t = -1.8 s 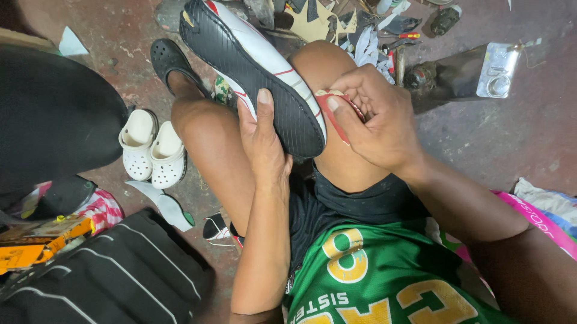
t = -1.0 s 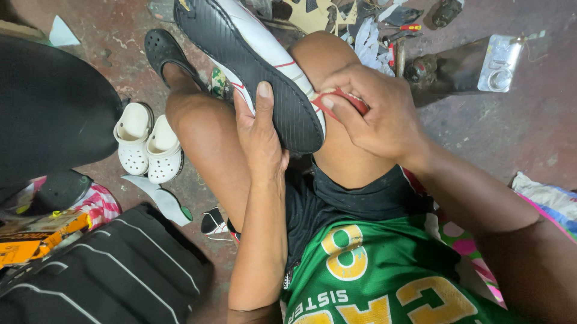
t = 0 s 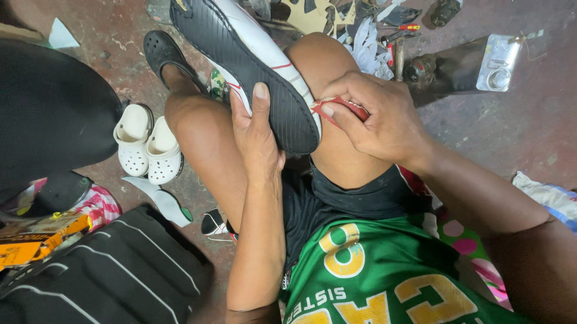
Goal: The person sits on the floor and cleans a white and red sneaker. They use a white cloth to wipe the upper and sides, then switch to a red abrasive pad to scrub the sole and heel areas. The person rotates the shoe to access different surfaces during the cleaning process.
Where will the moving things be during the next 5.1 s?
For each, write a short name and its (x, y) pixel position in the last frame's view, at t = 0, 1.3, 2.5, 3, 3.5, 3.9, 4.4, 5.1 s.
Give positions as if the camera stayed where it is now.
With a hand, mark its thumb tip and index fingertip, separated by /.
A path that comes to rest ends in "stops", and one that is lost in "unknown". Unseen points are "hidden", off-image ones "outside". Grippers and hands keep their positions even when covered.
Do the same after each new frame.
red abrasive pad: (340, 109) (337, 105) (342, 116) (338, 110) (332, 107) (332, 106) (331, 118) (330, 104)
left hand: (261, 88)/(248, 64) (261, 87)/(247, 63) (256, 84)/(245, 60) (254, 83)/(245, 60) (259, 85)/(243, 61) (260, 85)/(243, 60) (259, 88)/(241, 62) (272, 95)/(242, 65)

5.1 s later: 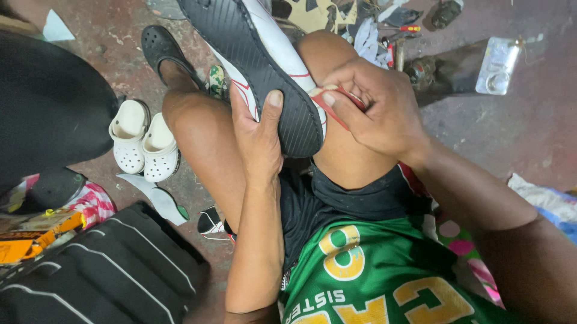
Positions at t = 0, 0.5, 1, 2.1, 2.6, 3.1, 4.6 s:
red abrasive pad: (336, 103) (338, 105) (340, 99) (340, 93) (345, 96) (346, 98) (330, 117)
left hand: (279, 91)/(248, 61) (275, 90)/(246, 59) (276, 91)/(248, 60) (276, 89)/(251, 59) (280, 90)/(254, 60) (278, 90)/(253, 58) (244, 76)/(257, 62)

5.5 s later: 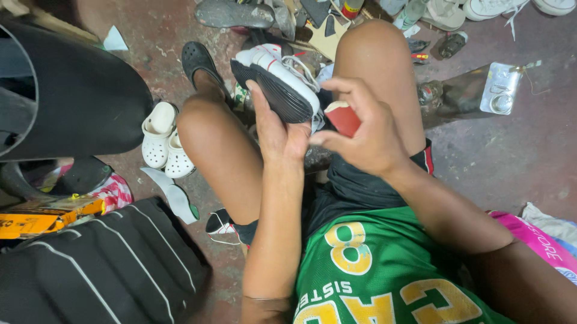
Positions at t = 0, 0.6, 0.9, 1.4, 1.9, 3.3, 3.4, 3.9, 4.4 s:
white and red sneaker with black sole: (278, 83) (315, 88) (325, 84) (328, 75) (327, 91) (279, 92) (265, 86) (261, 84) (285, 93)
red abrasive pad: (343, 119) (421, 108) (434, 91) (423, 79) (401, 86) (371, 86) (348, 111) (324, 137) (321, 131)
left hand: (249, 83)/(275, 67) (283, 128)/(306, 100) (305, 132)/(316, 110) (334, 142)/(331, 115) (325, 136)/(270, 84) (270, 69)/(245, 62) (231, 41)/(227, 44) (218, 41)/(221, 49) (247, 95)/(265, 115)
right hand: (318, 128)/(329, 87) (406, 81)/(396, 54) (432, 61)/(421, 55) (420, 40)/(408, 47) (382, 61)/(379, 53) (368, 80)/(361, 61) (339, 111)/(333, 87) (307, 111)/(300, 113) (325, 98)/(303, 120)

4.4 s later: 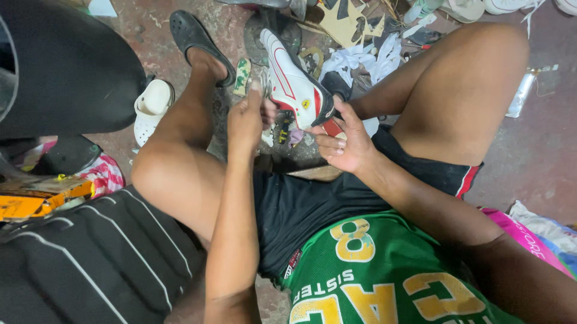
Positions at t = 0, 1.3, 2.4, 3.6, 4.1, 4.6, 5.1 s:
white and red sneaker with black sole: (296, 86) (292, 114) (304, 96) (394, 95) (400, 89) (394, 93) (395, 89)
red abrasive pad: (333, 129) (322, 128) (370, 119) (428, 116) (435, 98) (429, 76) (432, 103)
left hand: (254, 84)/(271, 107) (283, 79)/(290, 97) (303, 111)/(297, 73) (404, 101)/(422, 34) (411, 94)/(427, 20) (404, 101)/(418, 23) (406, 96)/(419, 19)
right hand: (339, 93)/(315, 115) (293, 138)/(309, 107) (356, 125)/(363, 99) (417, 107)/(424, 105) (416, 84)/(424, 83) (419, 65)/(428, 69) (414, 90)/(424, 89)

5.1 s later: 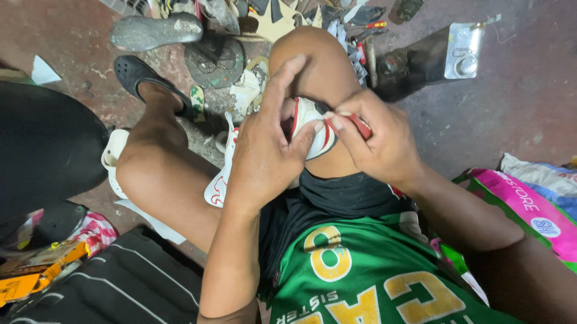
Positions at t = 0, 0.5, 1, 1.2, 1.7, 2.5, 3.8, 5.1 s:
red abrasive pad: (353, 125) (351, 124) (341, 93) (340, 102) (343, 116) (346, 122) (358, 138) (346, 117)
left hand: (317, 130)/(299, 56) (321, 130)/(303, 61) (320, 132)/(302, 62) (315, 132)/(294, 64) (318, 130)/(295, 56) (316, 133)/(294, 63) (304, 126)/(282, 55) (309, 127)/(289, 67)
right hand: (332, 115)/(342, 113) (328, 111)/(339, 110) (329, 86)/(336, 82) (336, 87)/(338, 89) (319, 109)/(328, 103) (323, 111)/(332, 108) (337, 131)/(344, 130) (330, 105)/(340, 101)

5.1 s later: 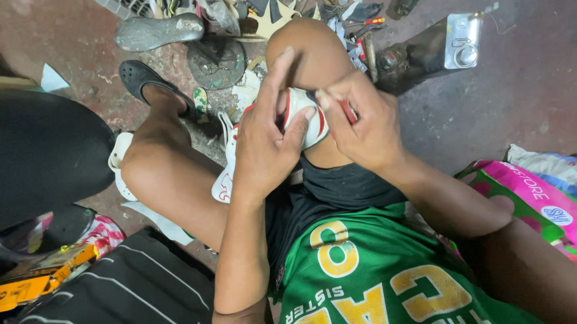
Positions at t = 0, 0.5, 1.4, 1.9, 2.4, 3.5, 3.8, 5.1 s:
white and red sneaker with black sole: (296, 120) (300, 119) (290, 135) (229, 141) (238, 172) (247, 166) (246, 167) (250, 191)
red abrasive pad: (343, 108) (332, 89) (315, 44) (309, 156) (288, 170) (294, 167) (293, 168) (289, 184)
left hand: (307, 118)/(286, 59) (308, 118)/(273, 48) (302, 132)/(267, 54) (212, 172)/(181, 115) (218, 193)/(198, 120) (237, 187)/(223, 180) (234, 186)/(221, 184) (228, 201)/(222, 191)
right hand: (328, 97)/(337, 93) (314, 89)/(325, 87) (311, 29)/(309, 31) (299, 140)/(291, 134) (268, 200)/(239, 132) (276, 193)/(252, 142) (277, 197)/(252, 144) (276, 208)/(247, 168)

